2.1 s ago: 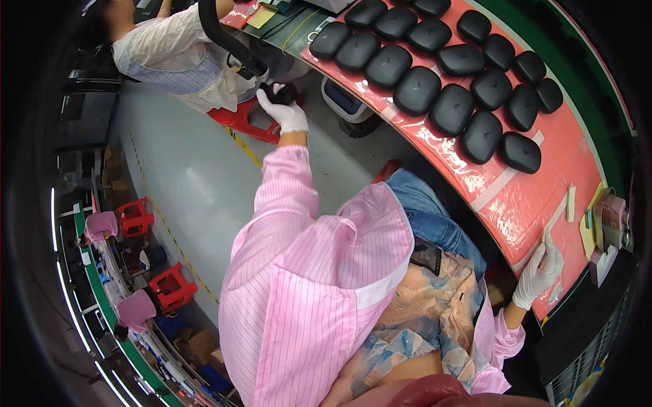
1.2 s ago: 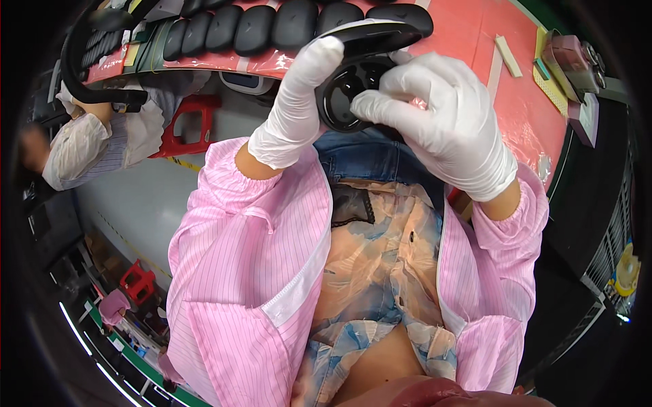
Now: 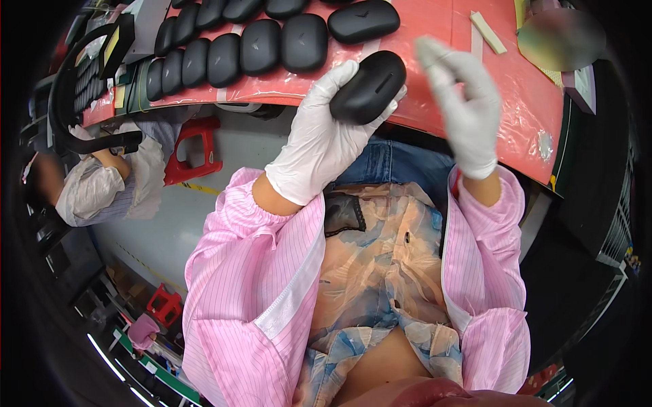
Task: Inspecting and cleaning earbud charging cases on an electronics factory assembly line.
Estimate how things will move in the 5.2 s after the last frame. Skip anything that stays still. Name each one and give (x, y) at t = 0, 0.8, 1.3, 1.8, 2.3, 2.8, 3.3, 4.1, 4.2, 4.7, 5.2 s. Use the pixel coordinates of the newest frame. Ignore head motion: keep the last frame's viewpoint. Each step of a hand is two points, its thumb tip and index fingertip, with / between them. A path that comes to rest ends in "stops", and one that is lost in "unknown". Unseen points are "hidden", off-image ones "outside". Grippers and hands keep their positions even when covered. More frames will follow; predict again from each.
black earbud charging case: (368, 88) (395, 95) (402, 104) (384, 99) (378, 81) (386, 86) (386, 90) (451, 88) (493, 86) (552, 113) (552, 113)
small white wiping cloth: (426, 51) (424, 81) (425, 74) (425, 42) (375, 133) (387, 128) (448, 30) (470, 61) stops
left hand: (345, 64)/(373, 65) (395, 106)/(394, 49) (410, 116)/(389, 32) (359, 65)/(387, 62) (344, 53)/(379, 56) (350, 55)/(384, 55) (346, 36)/(425, 54) (463, 86)/(446, 53) (501, 79)/(490, 30) unknown
right hand: (430, 70)/(425, 45) (429, 105)/(427, 66) (427, 106)/(415, 75) (430, 78)/(419, 51) (394, 138)/(372, 132) (418, 136)/(391, 127) (469, 62)/(454, 30) (439, 117)/(478, 64) (473, 103)/(519, 65) (458, 105)/(452, 59) (389, 156)/(373, 113)

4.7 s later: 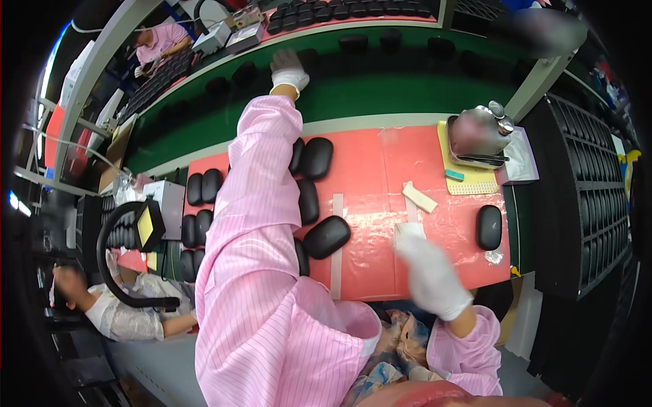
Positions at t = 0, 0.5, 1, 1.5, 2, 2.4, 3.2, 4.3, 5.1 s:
black earbud charging case: hidden hidden hidden hidden (368, 119) (379, 186) stops
black earbud charging case: hidden hidden hidden hidden (360, 95) (375, 147) stops
black earbud charging case: hidden hidden hidden hidden hidden hidden (349, 54) (410, 290) (392, 291)
left hand: (300, 71)/(289, 49) (295, 66)/(287, 50) (347, 69)/(346, 48) (343, 61)/(343, 54) (359, 139)/(362, 103) (412, 85)/(413, 61) (375, 72)/(359, 61) (410, 312)/(408, 274) (372, 266)/(402, 257)
right hand: (410, 270)/(397, 242) (373, 315)/(354, 291) (430, 305)/(428, 298) (431, 273)/(424, 256) (407, 259)/(398, 246) (410, 253)/(401, 246) (417, 244)/(406, 239) (427, 306)/(421, 272) (514, 253)/(515, 248)

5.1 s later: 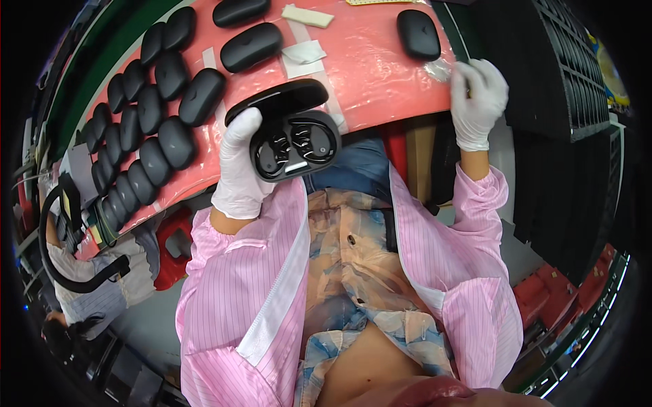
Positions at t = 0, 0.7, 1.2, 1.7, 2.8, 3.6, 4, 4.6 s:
small white wiping cloth: (303, 58) (296, 66) (301, 75) (274, 104) (190, 123) (184, 50) (209, 171) (227, 128)
black earbud charging case: (290, 134) (201, 243) (149, 245) (157, 240) (205, 171) (182, 162) (187, 175) (207, 157)
left hand: (239, 105)/(294, 90) (166, 257)/(201, 211) (136, 260)/(136, 247) (138, 267)/(136, 226) (136, 171)/(189, 119) (119, 165)/(177, 100) (145, 166)/(176, 116) (140, 153)/(196, 111)
right hand: (462, 71)/(462, 64) (301, 72)/(292, 64) (312, 80)/(294, 70) (286, 112)/(274, 105) (221, 115)/(187, 120) (223, 31)/(188, 39) (235, 153)/(204, 171) (260, 110)/(222, 126)

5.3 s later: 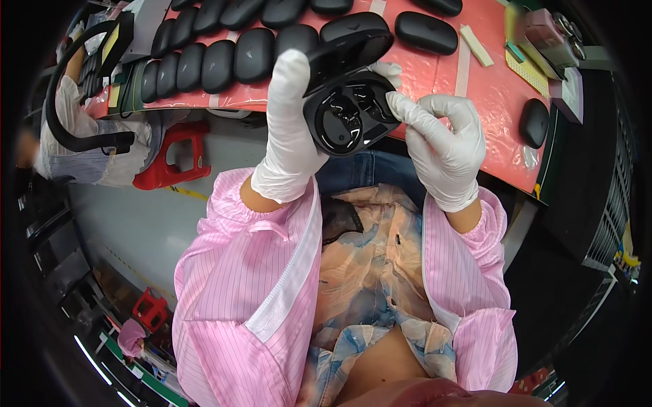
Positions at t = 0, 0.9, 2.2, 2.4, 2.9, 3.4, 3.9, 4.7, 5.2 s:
small white wiping cloth: (397, 104) (357, 54) (433, 101) (419, 91) (394, 115) (441, 46) (379, 146) (490, 111) (490, 111)
black earbud charging case: (351, 102) (374, 111) (385, 104) (382, 98) (405, 95) (394, 104) (392, 87) (446, 110) (463, 90)
left hand: (264, 48)/(376, 40) (307, 39)/(387, 60) (399, 132)/(378, 53) (387, 112)/(390, 46) (401, 117)/(394, 28) (348, 44)/(405, 66) (353, 49)/(390, 58) (436, 62)/(449, 72) (465, 68)/(468, 51)
right hand: (416, 118)/(398, 101) (388, 75)/(360, 66) (433, 105)/(420, 79) (426, 119)/(418, 83) (408, 130)/(392, 111) (449, 77)/(441, 41) (390, 146)/(379, 144) (427, 144)/(464, 97) (447, 139)/(489, 106)

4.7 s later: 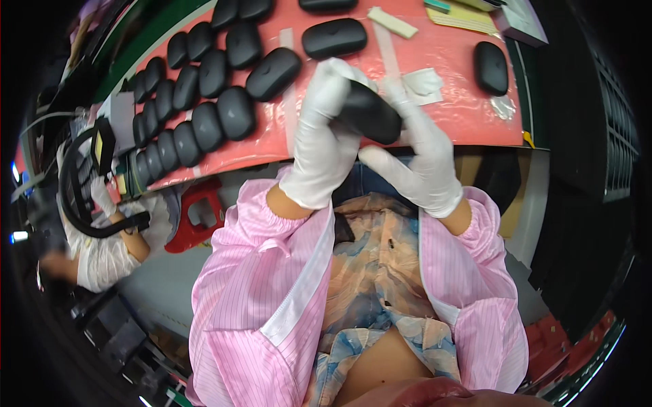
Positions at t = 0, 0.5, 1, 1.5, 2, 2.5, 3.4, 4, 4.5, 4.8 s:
black earbud charging case: (491, 68) (491, 68) (491, 68) (491, 68) (491, 68) (491, 68) (535, 60) hidden hidden hidden
small white wiping cloth: (422, 86) (422, 86) (342, 143) (347, 123) (362, 129) (421, 90) stops
black earbud charging case: (334, 38) (334, 38) (334, 38) (334, 38) (334, 38) (334, 38) (285, 88) (345, 21) outside (387, 33)
black earbud charging case: (367, 111) (375, 82) (348, 107) (346, 121) (339, 108) (403, 103) (522, 85) hidden hidden hidden
left hand: (323, 77)/(350, 74) (354, 64)/(373, 37) (302, 82)/(361, 79) (308, 87)/(361, 86) (284, 80)/(352, 64) (412, 130)/(378, 53) (304, 106)/(310, 55) (363, 33)/(324, 7) (424, 22)/outside (406, 60)/(369, 5)
right hand: (369, 149)/(389, 85) (387, 135)/(407, 84) (377, 138)/(346, 135) (382, 125)/(338, 122) (387, 126)/(354, 125) (392, 141)/(418, 83) (526, 108)/(534, 73) unknown

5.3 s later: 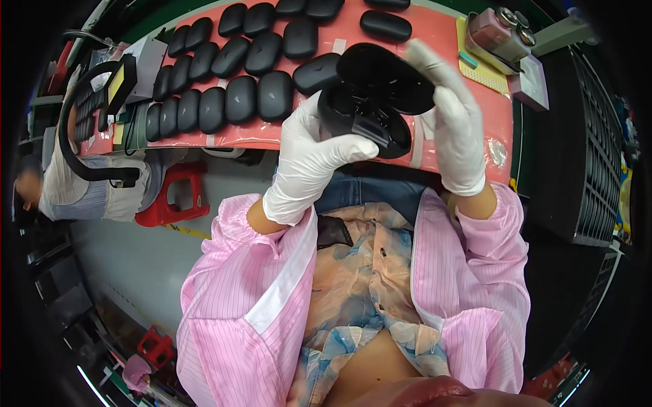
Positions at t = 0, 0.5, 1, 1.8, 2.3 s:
black earbud charging case: (372, 107) (381, 110) (410, 123) (317, 140) (164, 167)
left hand: (375, 148)/(360, 91) (384, 146)/(374, 101) (403, 156)/(397, 116) (234, 132)/(335, 97) (145, 178)/(161, 165)
right hand: (418, 108)/(406, 60) (456, 147)/(466, 130) (481, 165)/(485, 151) (452, 140)/(459, 118) (441, 125)/(439, 108)

